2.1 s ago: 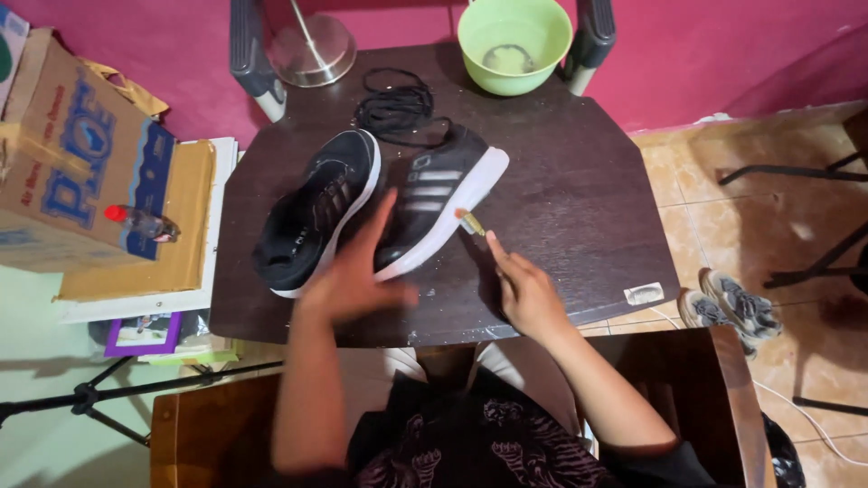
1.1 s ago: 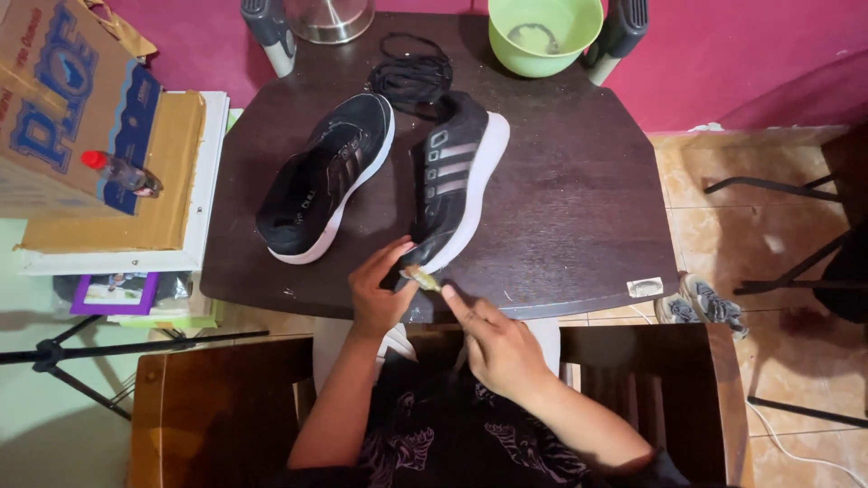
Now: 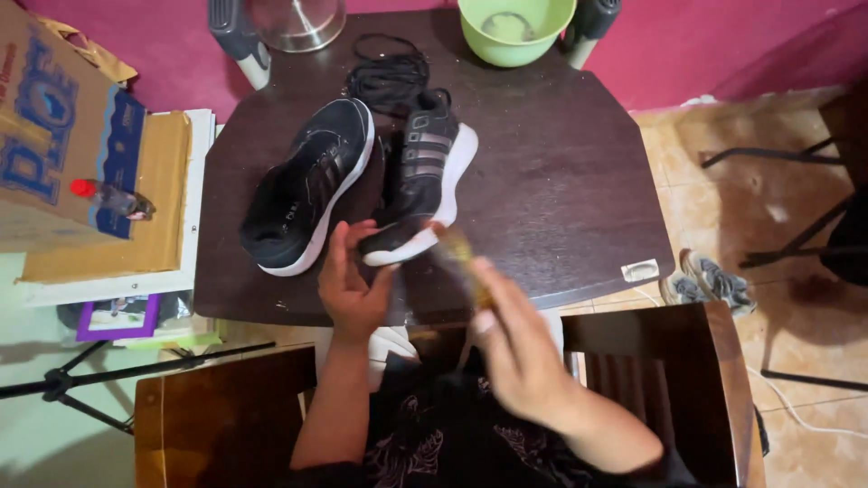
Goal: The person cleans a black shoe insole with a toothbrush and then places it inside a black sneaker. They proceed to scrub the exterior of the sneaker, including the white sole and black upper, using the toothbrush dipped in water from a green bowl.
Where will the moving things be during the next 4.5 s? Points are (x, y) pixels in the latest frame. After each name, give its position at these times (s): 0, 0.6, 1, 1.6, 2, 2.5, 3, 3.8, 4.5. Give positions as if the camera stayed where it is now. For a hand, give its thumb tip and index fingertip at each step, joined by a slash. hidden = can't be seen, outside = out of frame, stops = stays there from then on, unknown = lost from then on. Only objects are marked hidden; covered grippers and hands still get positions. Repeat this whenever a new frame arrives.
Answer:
black sneaker with white sole: (423, 179) (425, 179) (431, 177) (441, 183) (433, 166) (438, 171) (436, 169) (441, 185) (466, 184)
yellow toothbrush: (469, 268) (517, 220) (494, 249) (523, 226) (514, 226) (511, 237) (514, 230) (543, 234) (611, 238)
left hand: (395, 262)/(346, 227) (468, 239)/(397, 193) (470, 238)/(404, 194) (480, 244)/(416, 202) (486, 234)/(472, 201) (485, 233)/(470, 202) (491, 235)/(476, 205) (486, 240)/(469, 213) (564, 230)/(553, 193)
right hand: (487, 329)/(478, 276) (522, 290)/(517, 251) (516, 281)/(514, 246) (524, 279)/(527, 246) (531, 264)/(531, 232) (527, 273)/(528, 245) (521, 271)/(522, 242) (540, 268)/(543, 234) (598, 284)/(617, 252)

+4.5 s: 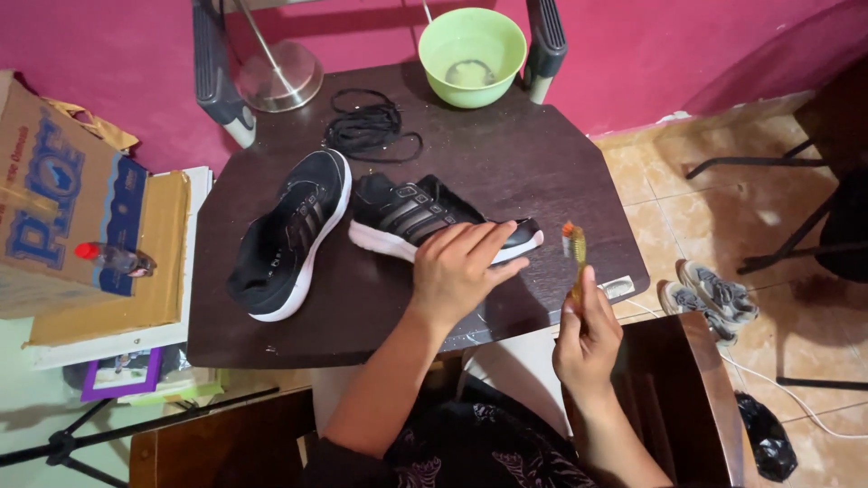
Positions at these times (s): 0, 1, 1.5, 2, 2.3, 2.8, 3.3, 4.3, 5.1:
black sneaker with white sole: (434, 221) (443, 228) (445, 235) (436, 236) (431, 234) (423, 235) (401, 254) (391, 274) (389, 252)
yellow toothbrush: (579, 260) (566, 249) (566, 248) (566, 265) (545, 281) (529, 294) (496, 294) (454, 247) (460, 232)
left hand: (528, 258)/(512, 224) (517, 259)/(518, 218) (517, 284)/(511, 256) (494, 291)/(482, 266) (490, 291)/(482, 273) (474, 280)/(466, 271) (425, 322)/(403, 301) (314, 363)/(312, 329) (347, 331)/(323, 303)
right hand: (572, 306)/(585, 274) (566, 305)/(563, 271) (570, 302)/(563, 270) (562, 306)/(560, 276) (554, 312)/(551, 282) (534, 319)/(536, 292) (502, 319)/(502, 285) (476, 301)/(458, 265) (480, 281)/(457, 251)

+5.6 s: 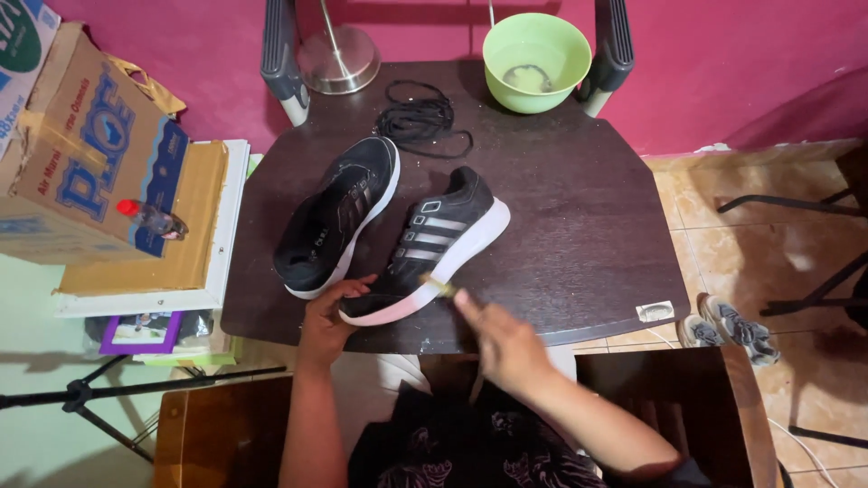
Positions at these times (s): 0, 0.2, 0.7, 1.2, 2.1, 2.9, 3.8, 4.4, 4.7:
yellow toothbrush: (449, 291) (460, 285) (480, 260) (473, 247) (458, 275) (483, 246) (460, 282) (504, 240) (554, 215)
left hand: (369, 320)/(359, 297) (371, 318)/(360, 297) (371, 321)/(360, 297) (370, 320)/(362, 297) (375, 315)/(359, 290) (369, 310)/(351, 279) (378, 309)/(370, 290) (384, 314)/(368, 287) (372, 310)/(365, 295)
right hand: (491, 322)/(469, 290) (504, 304)/(485, 270) (503, 303)/(490, 267) (483, 303)/(463, 278) (497, 304)/(476, 283) (510, 290)/(491, 256) (483, 337)/(462, 300) (530, 278)/(508, 246) (568, 263)/(557, 223)

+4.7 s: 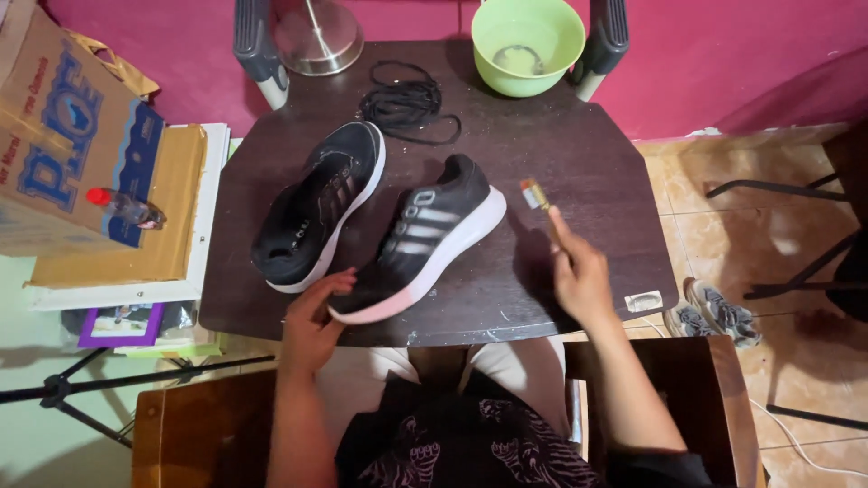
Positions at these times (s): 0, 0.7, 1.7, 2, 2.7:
black sneaker with white sole: (426, 240) (416, 269) (439, 266) (441, 270) (444, 274)
yellow toothbrush: (544, 205) (543, 254) (506, 287) (507, 294) (533, 271)
left hand: (357, 306)/(350, 291) (496, 272)/(472, 220) (488, 258)/(461, 250) (491, 260)/(461, 252) (486, 277)/(467, 257)
right hand: (558, 253)/(547, 213) (547, 298)/(546, 252) (549, 319)/(530, 306) (542, 323)/(522, 307) (555, 300)/(548, 274)

